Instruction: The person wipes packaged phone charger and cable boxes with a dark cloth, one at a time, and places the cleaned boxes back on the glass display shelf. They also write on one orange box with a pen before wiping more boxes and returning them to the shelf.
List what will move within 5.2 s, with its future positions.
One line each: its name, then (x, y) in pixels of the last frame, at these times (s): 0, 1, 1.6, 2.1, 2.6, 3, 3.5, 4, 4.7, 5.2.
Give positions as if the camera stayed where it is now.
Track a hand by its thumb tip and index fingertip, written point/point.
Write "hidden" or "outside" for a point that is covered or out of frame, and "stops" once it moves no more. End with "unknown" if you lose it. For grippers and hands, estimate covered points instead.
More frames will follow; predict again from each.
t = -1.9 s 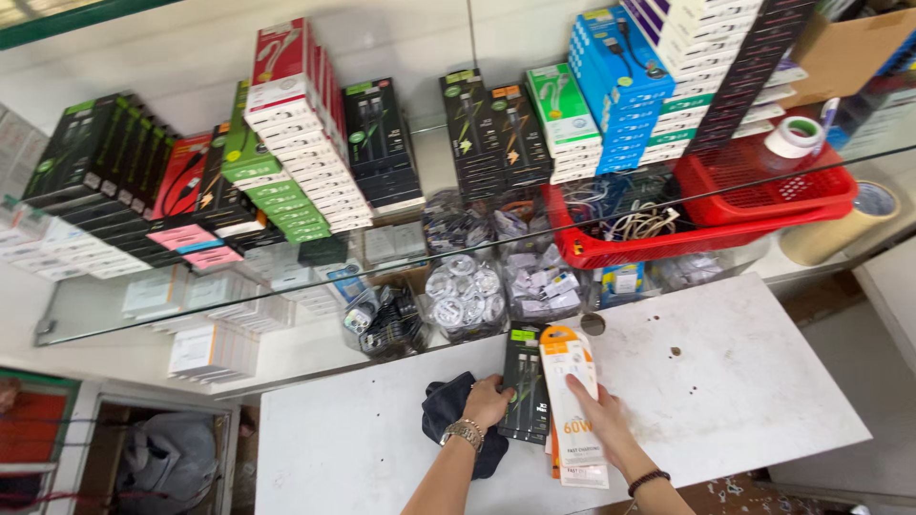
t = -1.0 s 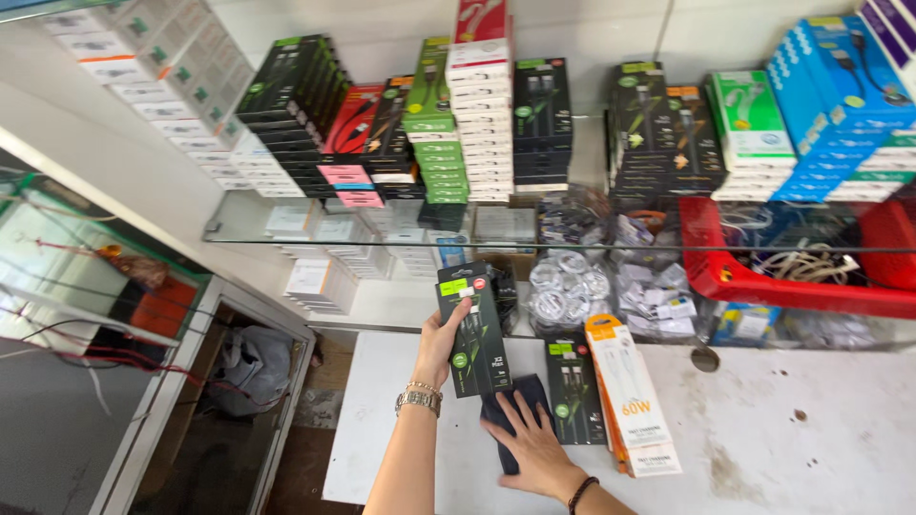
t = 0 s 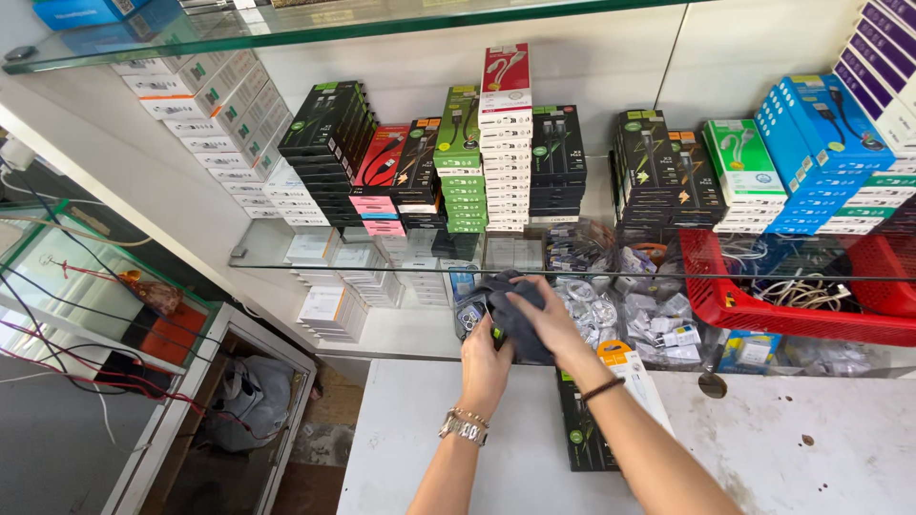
dark cloth: (515, 315) (545, 343) (531, 408) (531, 408) (531, 408) (531, 408) (531, 408) (531, 408) (525, 348) (547, 335)
black and green cable box: (494, 332) (480, 329) (513, 295) (560, 144) (558, 128) stops
black and green cable box: (584, 426) (584, 426) (584, 426) (584, 426) (584, 426) (584, 426) (576, 408) (525, 384) (507, 371) (520, 348)
left hand: (515, 332)/(500, 318) (475, 298)/(475, 289) (509, 254)/(505, 248) (525, 193)/(514, 182) (570, 256)/(569, 254) (578, 309)/(579, 315) (568, 382)/(543, 380) (513, 348)/(512, 343) (502, 331)/(508, 330) (537, 357)/(525, 356)
right hand: (516, 297)/(518, 285) (544, 335)/(549, 308) (568, 338)/(559, 315) (591, 163)/(612, 143) (635, 199)/(679, 174) (624, 256)/(638, 241) (574, 447)/(583, 424) (558, 441)/(566, 404) (517, 358)/(535, 334) (534, 311)/(536, 301)

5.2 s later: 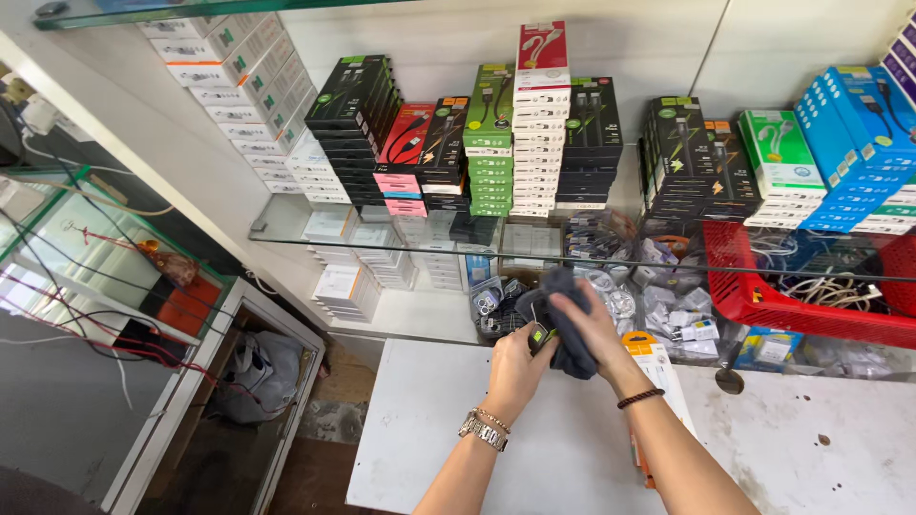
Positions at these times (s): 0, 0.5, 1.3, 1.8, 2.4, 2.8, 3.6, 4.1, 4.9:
dark cloth: (567, 323) (561, 358) (577, 398) stops
black and green cable box: (538, 336) (510, 328) (522, 326) (595, 104) stops
white and orange 60W box: (658, 386) (658, 386) (658, 386) (658, 386) (658, 386) (647, 403) (648, 406) (648, 406) (625, 404)
white and orange 60W box: (681, 478) (681, 478) (681, 478) (681, 478) (681, 478) (676, 479) hidden hidden (649, 480)
orange cable box: (641, 433) (641, 433) (641, 433) (641, 433) (641, 433) (640, 449) hidden hidden (621, 456)
stack of black and green cable boxes: (680, 150) (680, 150) (680, 150) (680, 150) (680, 150) (680, 150) (662, 158) (659, 174) (694, 428)
left hand: (554, 346)/(541, 344) (502, 295)/(503, 289) (515, 280)/(514, 272) (550, 153)/(550, 86) (573, 222)/(575, 183) (632, 370)/(626, 351) (642, 174)/(614, 203) (638, 196)/(618, 206) (627, 397)/(594, 388)
right hand: (553, 300)/(555, 290) (546, 344)/(557, 331) (565, 355)/(568, 328) (615, 147)/(647, 115) (681, 232)/(672, 228) (652, 395)/(655, 380) (662, 239)/(658, 230) (688, 216)/(658, 221) (704, 434)/(703, 414)

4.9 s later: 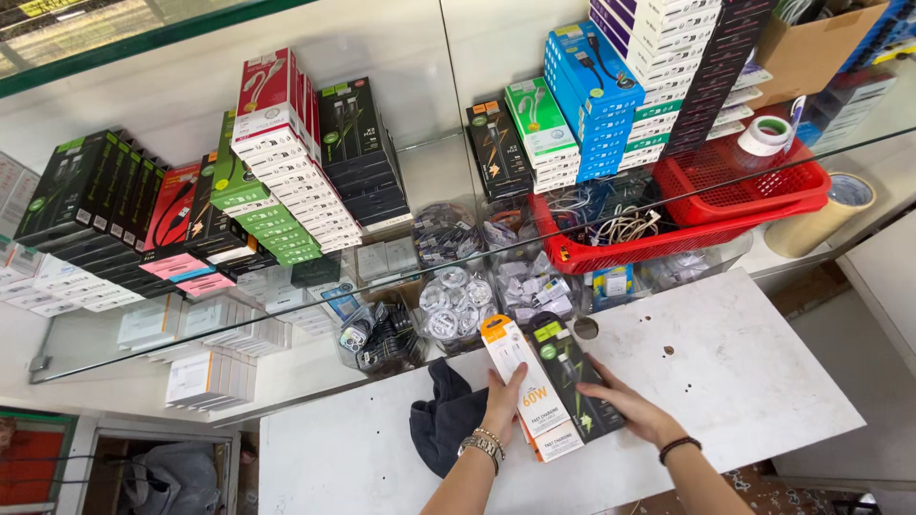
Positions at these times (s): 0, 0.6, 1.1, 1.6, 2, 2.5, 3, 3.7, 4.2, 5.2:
white and orange 60W box: (524, 378) (473, 393) (471, 386) stops
white and orange 60W box: (557, 442) (488, 466) stops
stack of black and green cable boxes: (575, 381) (515, 389) stops
stack of black and orange cable boxes: (499, 146) (499, 146) (498, 149) (480, 163) (503, 206) (567, 377) (552, 375) stops
stack of green and white cable boxes: (542, 130) (542, 130) (542, 130) (542, 130) (542, 130) (542, 130) (542, 130) (524, 136) (530, 178) (595, 370)
left hand: (523, 370)/(498, 371) (477, 370)/(435, 331) (484, 176)/(484, 182) (481, 185)/(482, 189) (525, 275)/(473, 232) (524, 364)/(516, 368) (513, 234)/(507, 232) (518, 153)/(503, 169) (529, 202)/(521, 205) (542, 291)/(546, 290)
right hand: (583, 383)/(587, 360) (530, 342)/(538, 312) (543, 199)/(536, 193) (543, 199)/(535, 200) (521, 253)/(520, 232) (579, 400)/(579, 383) (594, 218)/(585, 213) (556, 159)/(538, 178) (558, 187)/(543, 206) (606, 347)/(615, 330)

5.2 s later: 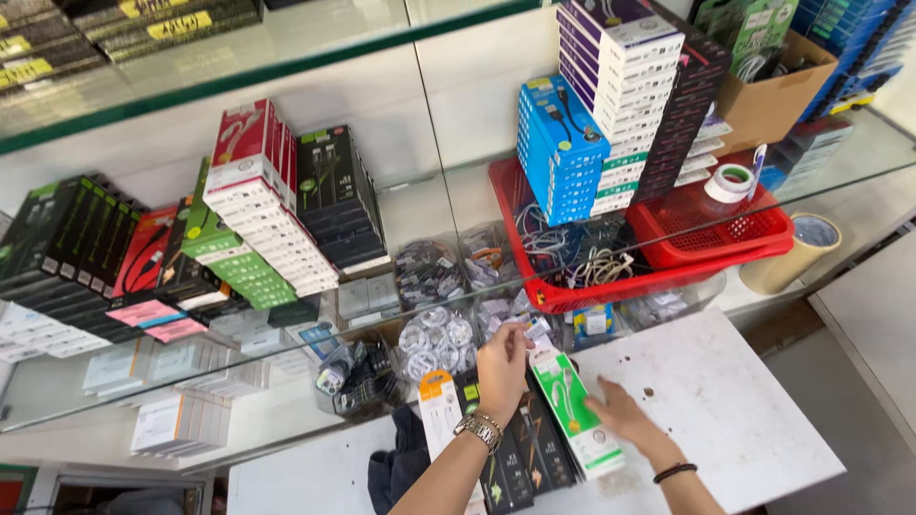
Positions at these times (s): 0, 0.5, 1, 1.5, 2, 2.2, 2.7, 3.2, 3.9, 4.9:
dark cloth: (399, 465) (399, 465) (399, 465) (399, 465) (399, 465) (399, 465) (399, 465) (415, 478) (205, 338) (503, 235)
stack of blue cable boxes: (563, 145) (563, 145) (542, 154) (545, 184) (665, 371) (646, 382) (627, 381) (613, 363) stops
left hand: (520, 332)/(525, 330) (514, 192)/(525, 194) (506, 147)/(539, 166) (539, 211)/(521, 202) (682, 415)/(619, 385) (658, 406)/(604, 399) (645, 422)/(593, 398) (430, 455)/(398, 419) (238, 375)/(247, 362) (408, 280)/(407, 272)
right hand: (587, 385)/(597, 367) (591, 226)/(587, 215) (588, 169)/(567, 178) (595, 209)/(563, 208) (728, 414)/(685, 402) (703, 408)/(665, 407) (670, 381)/(660, 380) (527, 321)/(520, 320) (273, 361)/(231, 325) (491, 259)/(498, 229)

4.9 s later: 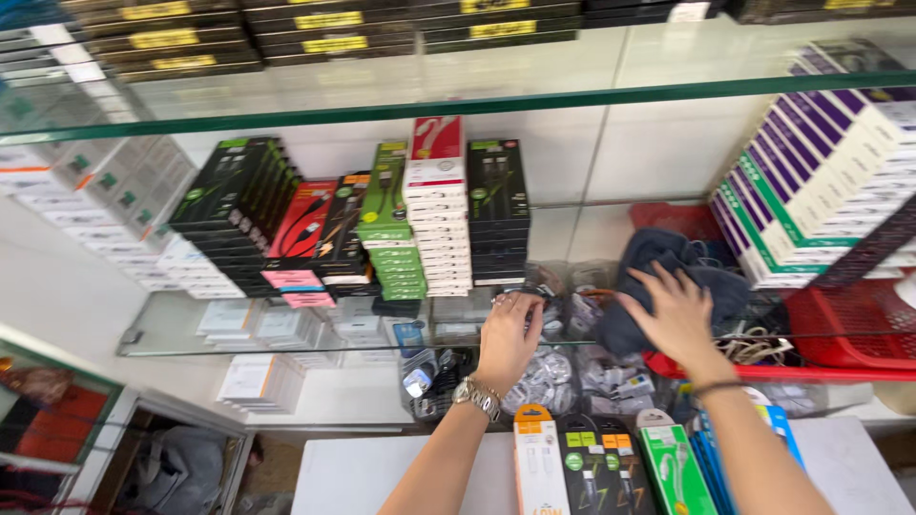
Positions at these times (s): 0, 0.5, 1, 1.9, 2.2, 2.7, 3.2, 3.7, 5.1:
dark cloth: (668, 290) (570, 252) (662, 263) (737, 326) (562, 319) (568, 326) (687, 372) (578, 418) (608, 353)
white and orange 60W box: (541, 465) (541, 465) (541, 465) (541, 465) (541, 465) (541, 465) (532, 468) (543, 412) (604, 383)
left hand: (538, 308)/(537, 299) (557, 309)/(535, 268) (547, 309)/(536, 293) (538, 296)/(534, 294) (499, 299)/(506, 294) (450, 338)/(448, 323) (534, 420)/(507, 412) (544, 388)/(539, 371) (599, 389)/(585, 369)
right hand: (617, 304)/(630, 275) (541, 272)/(535, 240) (634, 286)/(629, 254) (695, 334)/(700, 305) (537, 352)/(539, 327) (541, 325)/(557, 301) (734, 345)/(722, 338) (573, 464)/(581, 423) (609, 338)/(599, 319)

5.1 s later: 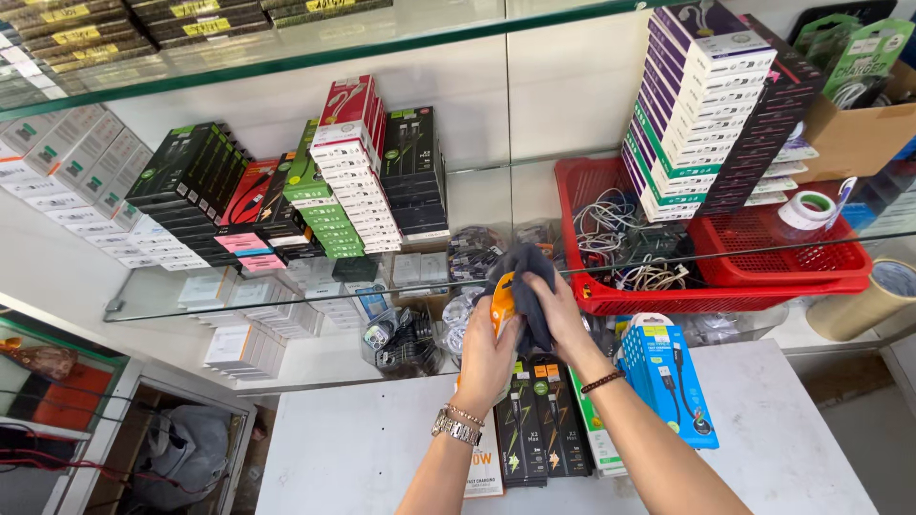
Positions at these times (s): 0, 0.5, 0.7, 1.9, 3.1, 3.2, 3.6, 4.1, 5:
dark cloth: (531, 293) (554, 410) (556, 410) (556, 410) (535, 370) (479, 370) (475, 348) (496, 310) (537, 404)
white and orange 60W box: (504, 308) (473, 328) (493, 309) (466, 202) stops
white and orange 60W box: (482, 451) (482, 451) (482, 451) (482, 451) (458, 391) (443, 339) (426, 330) (444, 296) (473, 240)
left hand: (514, 320)/(503, 305) (454, 281)/(445, 273) (476, 262)/(465, 251) (465, 364)/(443, 359) (449, 351)/(442, 347) (460, 332)/(457, 324) (439, 312)/(441, 303) (499, 337)/(498, 316) (463, 251)/(440, 235)
right hand: (526, 277)/(523, 264) (533, 373)/(539, 347) (528, 335)/(526, 297) (490, 269)/(491, 241) (533, 358)/(540, 335) (478, 379)/(489, 340) (474, 362)/(488, 326) (488, 306)/(497, 276) (512, 281)/(513, 249)

